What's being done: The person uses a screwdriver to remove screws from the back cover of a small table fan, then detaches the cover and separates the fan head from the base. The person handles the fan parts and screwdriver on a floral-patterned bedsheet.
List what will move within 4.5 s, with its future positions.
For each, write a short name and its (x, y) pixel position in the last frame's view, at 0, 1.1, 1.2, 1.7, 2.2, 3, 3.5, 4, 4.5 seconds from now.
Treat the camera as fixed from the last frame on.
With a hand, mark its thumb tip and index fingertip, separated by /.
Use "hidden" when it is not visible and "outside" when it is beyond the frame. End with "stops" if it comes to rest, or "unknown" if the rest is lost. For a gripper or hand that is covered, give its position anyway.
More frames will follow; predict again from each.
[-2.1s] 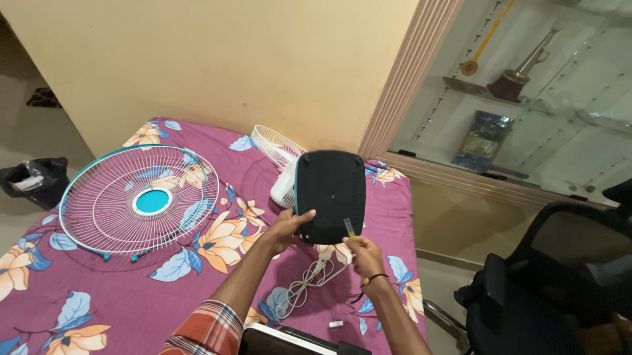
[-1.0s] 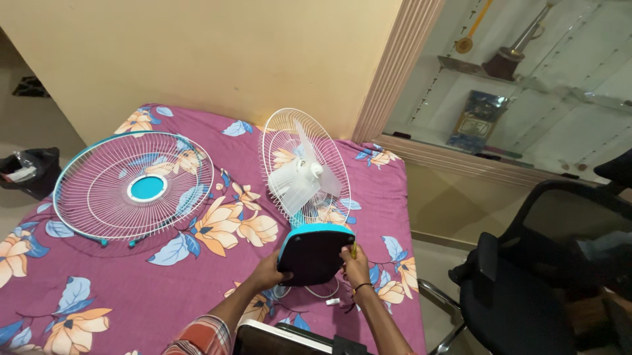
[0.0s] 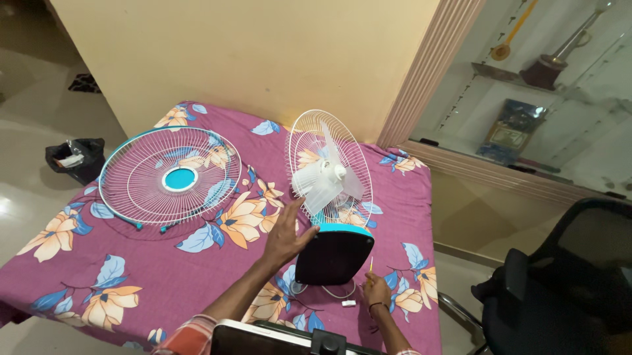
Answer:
teal and white table fan: (327, 210) (327, 207) (326, 210) (317, 208) (309, 210) (329, 210) (322, 206) (305, 204) (297, 201)
yellow screwdriver: (370, 271) (366, 284) stops
left hand: (318, 229)/(302, 200) (326, 240)/(328, 217) (318, 244)/(325, 219) (272, 272)/(275, 246) (267, 265)/(270, 244) (366, 250)/(360, 224) (351, 253)/(339, 225) (304, 237)/(290, 211) (262, 206)/(249, 190)
right hand: (364, 278)/(366, 270) (382, 263)/(388, 252) (375, 261)/(382, 248) (331, 265)/(350, 250) (334, 248)/(355, 234) (383, 237)/(386, 226) (357, 236)/(359, 225) (328, 248)/(321, 227) (332, 240)/(327, 216)

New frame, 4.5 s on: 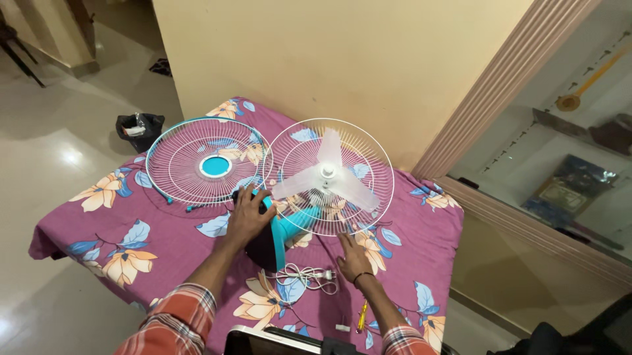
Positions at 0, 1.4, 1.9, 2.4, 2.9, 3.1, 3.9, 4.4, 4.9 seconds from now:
teal and white table fan: (311, 211) (302, 204) (301, 206) (300, 204) (302, 205) (302, 208) (308, 215) (338, 225) (338, 230)
left hand: (276, 208)/(268, 190) (249, 186)/(234, 178) (271, 211)/(235, 197) (269, 217)/(236, 200) (269, 223)/(233, 213) (268, 223)/(231, 212) (265, 226)/(237, 206) (291, 215)/(282, 187) (292, 208)/(292, 185)
right hand: (339, 259)/(339, 233) (329, 235)/(329, 218) (328, 224)/(328, 219) (366, 202)/(373, 185) (345, 188)/(361, 196) (342, 199)/(345, 198) (343, 217)/(345, 215) (371, 231)/(374, 233) (363, 234)/(376, 242)

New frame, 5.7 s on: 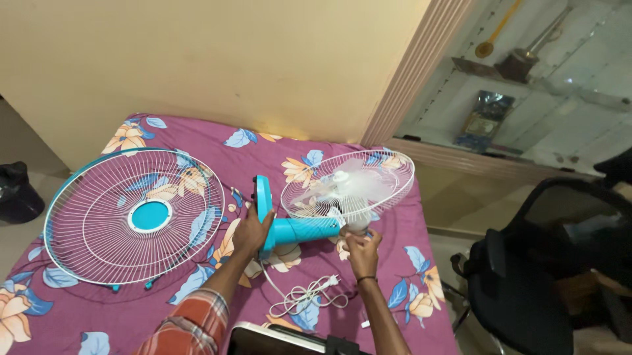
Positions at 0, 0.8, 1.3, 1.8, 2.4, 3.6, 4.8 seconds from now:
small white capacitor: (365, 323) (365, 323) (365, 323) (356, 312) (344, 299) (359, 259) (366, 257)
left hand: (273, 211)/(253, 202) (283, 235)/(273, 217) (356, 292)/(358, 285) (377, 317)/(378, 300) (355, 306)/(350, 303) (367, 272)/(368, 259) (372, 263)/(379, 262)
right hand: (349, 234)/(368, 229) (361, 298)/(361, 292) (401, 320)/(396, 315) (405, 321)/(402, 316) (409, 321)/(405, 317) (377, 270)/(378, 258) (385, 261)/(383, 260)

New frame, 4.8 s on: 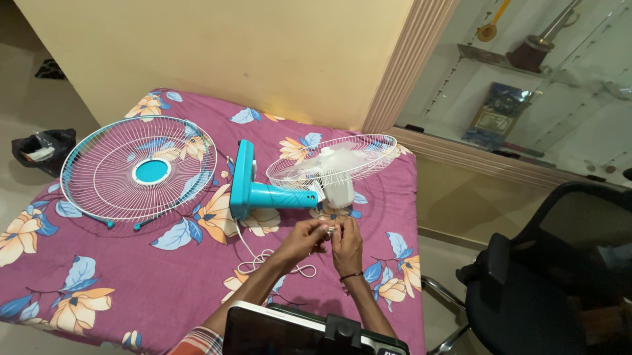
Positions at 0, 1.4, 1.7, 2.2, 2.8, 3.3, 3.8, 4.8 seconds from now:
teal and white table fan: (308, 196) (308, 196) (308, 196) (310, 197) (311, 202) (310, 202) (310, 207) (301, 231)
small white capacitor: (331, 229) (322, 227) (354, 236) hidden hidden hidden hidden hidden
left hand: (326, 226)/(335, 228) (316, 226)/(313, 228) (310, 230)/(306, 223) (294, 225)/(303, 205) (295, 210)/(301, 197) (296, 207)/(301, 192) (293, 211)/(297, 200) (283, 228)/(294, 214)
right hand: (337, 225)/(337, 225) (326, 230)/(317, 235) (359, 230)/(352, 232) (377, 197)/(373, 195) (360, 200)/(363, 199) (354, 186)/(348, 188) (340, 203)/(345, 206) (344, 244)/(333, 235)

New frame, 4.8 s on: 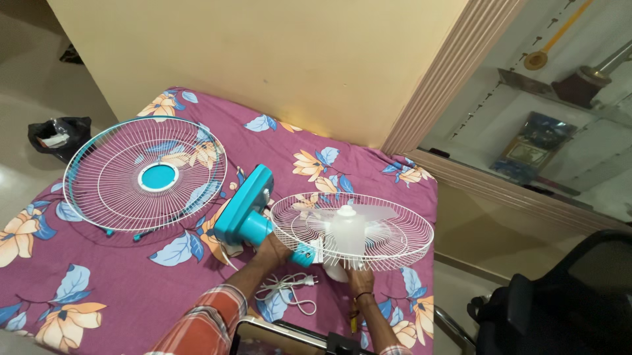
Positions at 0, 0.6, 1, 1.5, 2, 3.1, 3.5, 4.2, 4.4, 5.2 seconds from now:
teal and white table fan: (306, 252) (302, 254) (303, 247) (306, 240) (308, 246) (305, 247) (306, 244) (305, 237) (306, 240) (302, 234)
left hand: (287, 248)/(300, 234) (282, 252)/(297, 235) (281, 255)/(298, 228) (287, 255)/(289, 230) (287, 262)/(290, 234) (283, 264)/(288, 237) (286, 258)/(289, 234) (286, 253)/(289, 231) (285, 255)/(287, 233) (285, 250)/(284, 228)
right hand: (350, 270)/(339, 258) (336, 263)/(334, 255) (334, 255)/(360, 250) (338, 247)/(362, 257) (336, 257)/(360, 267) (338, 264)/(362, 277) (340, 255)/(364, 269) (379, 252)/(362, 246) (369, 256)/(356, 252) (360, 237)/(355, 247)

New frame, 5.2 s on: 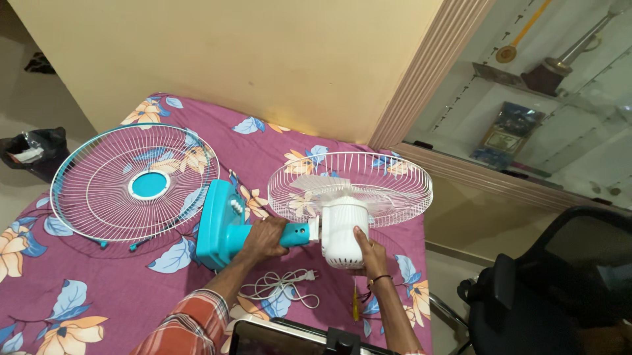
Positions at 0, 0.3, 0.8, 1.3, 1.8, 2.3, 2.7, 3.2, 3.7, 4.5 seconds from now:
teal and white table fan: (302, 231) (300, 229) (302, 226) (302, 225) (300, 240) (297, 248) stops
left hand: (285, 249)/(283, 227) (283, 247)/(283, 226) (284, 242)/(284, 219) (281, 243)/(286, 219) (278, 255)/(286, 233) (273, 261)/(276, 246) (295, 266)/(292, 243) (297, 258)/(301, 236) (297, 265)/(299, 240) (292, 265)/(289, 247)
right hand: (358, 230)/(353, 241) (356, 224)/(351, 238) (356, 219)/(353, 237) (355, 221)/(351, 233) (351, 251)/(348, 248) (357, 269)/(359, 266) (463, 237)/(461, 234) (346, 240)/(348, 205) (340, 224)/(346, 208) (353, 226)/(347, 207)

